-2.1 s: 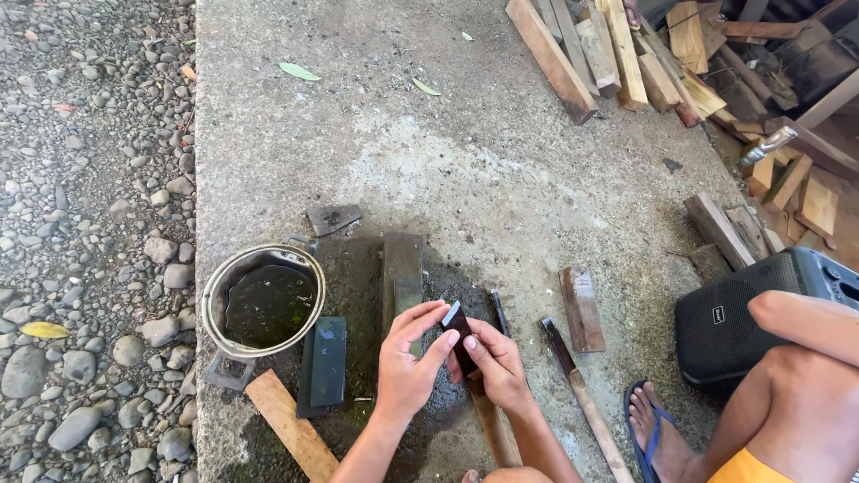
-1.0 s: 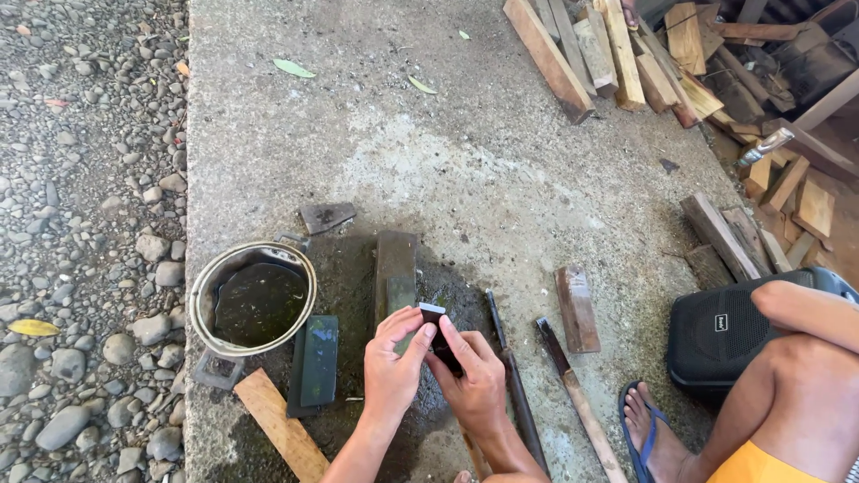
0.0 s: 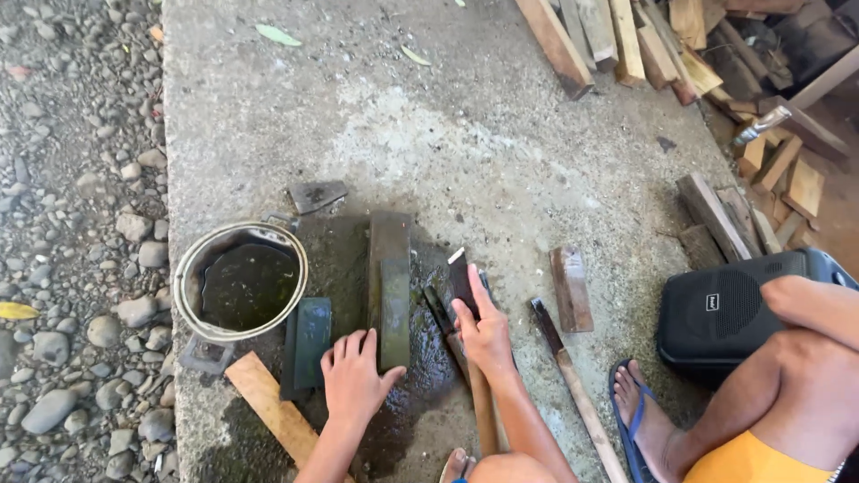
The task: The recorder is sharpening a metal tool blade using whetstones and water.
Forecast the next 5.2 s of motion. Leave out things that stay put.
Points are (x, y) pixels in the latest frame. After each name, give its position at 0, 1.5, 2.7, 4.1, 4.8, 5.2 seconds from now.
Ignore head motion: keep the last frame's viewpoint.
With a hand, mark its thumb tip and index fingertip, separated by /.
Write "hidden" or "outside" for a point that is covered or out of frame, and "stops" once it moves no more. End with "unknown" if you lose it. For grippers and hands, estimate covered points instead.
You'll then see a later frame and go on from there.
wide chisel with wooden handle: (474, 349) (448, 377) (436, 381) (436, 387) (443, 371) (436, 396)
gray-green whetstone: (395, 313) (382, 303) (387, 296) (392, 295) (396, 310) (399, 314)
left hand: (401, 370)/(371, 329) (434, 374)/(393, 316) (425, 377)/(382, 318) (427, 369)/(381, 311) (431, 379)/(387, 316) (427, 370)/(382, 317)
right hand: (457, 305)/(472, 269) (421, 326)/(426, 292) (414, 339)/(415, 302) (415, 339)/(418, 298) (418, 324)/(419, 287) (423, 353)/(421, 310)

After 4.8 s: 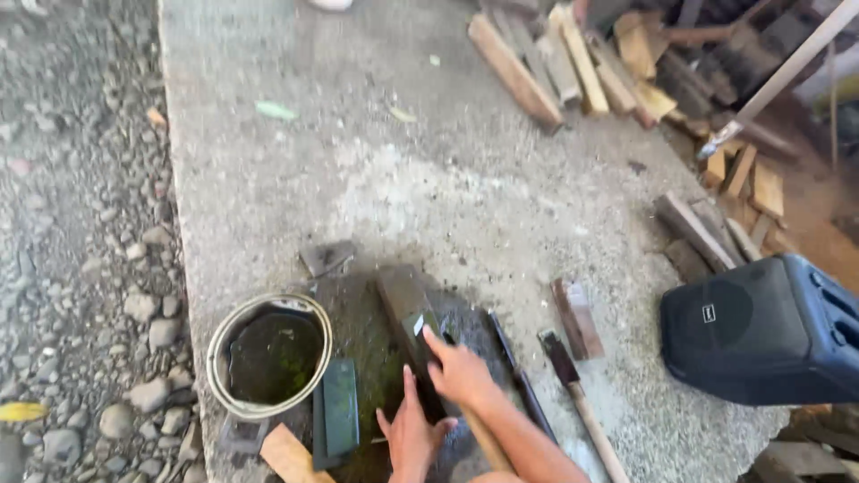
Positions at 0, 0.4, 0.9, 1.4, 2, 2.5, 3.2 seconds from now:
wide chisel with wooden handle: (464, 402) (461, 429) (455, 407) (458, 397) (492, 413) stops
gray-green whetstone: (424, 345) (425, 347) (418, 340) (418, 332) (417, 322) stops
left hand: (454, 412)/(404, 354) (448, 404)/(399, 355) (442, 407)/(391, 353) (400, 382)/(405, 361) (453, 366)/(452, 351) (452, 370)/(451, 354) (459, 374)/(457, 353)
right hand: (434, 359)/(431, 321) (442, 386)/(435, 344) (429, 379)/(427, 338) (462, 383)/(442, 363) (486, 382)/(458, 358) (487, 382)/(461, 365) (483, 387)/(460, 367)

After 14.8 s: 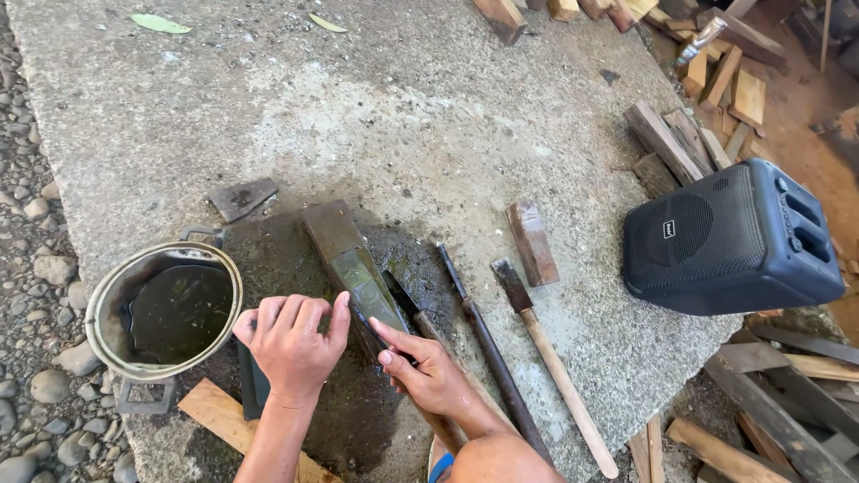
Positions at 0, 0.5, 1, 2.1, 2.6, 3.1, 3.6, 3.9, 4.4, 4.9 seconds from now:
wide chisel with wooden handle: (419, 396) (441, 375) (427, 385) (419, 388) (431, 361) (430, 382) (429, 395) (426, 402) (434, 369) (436, 352)
dark green whetstone: (260, 382) (242, 362) (295, 326) (364, 310) (367, 328) (354, 319) (354, 319) (354, 319) (360, 321) (366, 312)
left hand: (341, 293)/(324, 317) (288, 371)/(248, 345) (330, 345)/(282, 322) (386, 363)/(335, 309) (389, 369)/(344, 316) (360, 345)/(343, 315) (269, 288)/(272, 293) (369, 355)/(343, 294) (391, 368)/(358, 299) (397, 369)/(361, 298)
right hand: (382, 357)/(374, 320) (411, 340)/(414, 307) (394, 349)/(398, 313) (394, 361)/(387, 319) (397, 348)/(390, 309) (401, 362)/(393, 322) (399, 380)/(393, 336) (405, 380)/(391, 341) (406, 344)/(401, 308) (397, 329)/(390, 291)

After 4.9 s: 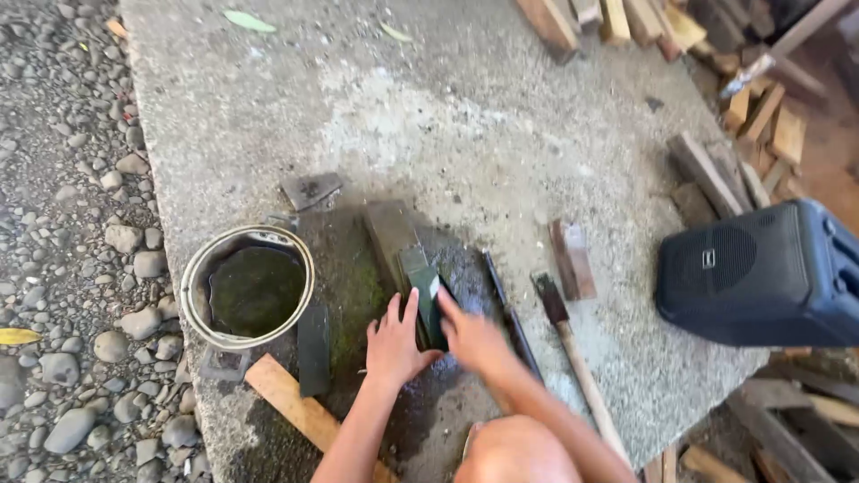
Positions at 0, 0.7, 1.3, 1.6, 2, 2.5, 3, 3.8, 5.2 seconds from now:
wide chisel with wooden handle: (476, 356) (474, 359) (476, 366) (473, 346) (479, 374) (468, 358) (470, 392) (474, 365) (454, 387)
left hand: (438, 367)/(409, 295) (428, 367)/(406, 295) (430, 363)/(406, 293) (442, 368)/(408, 299) (432, 358)/(400, 296) (435, 358)/(396, 299) (431, 354)/(394, 296) (408, 312)/(406, 308) (419, 323)/(412, 308)
right hand: (441, 329)/(437, 292) (444, 345)/(441, 306) (446, 348)/(443, 307) (447, 309)/(446, 273) (454, 354)/(446, 314) (434, 332)/(433, 298) (442, 355)/(441, 318) (447, 333)/(444, 302) (460, 366)/(440, 351)

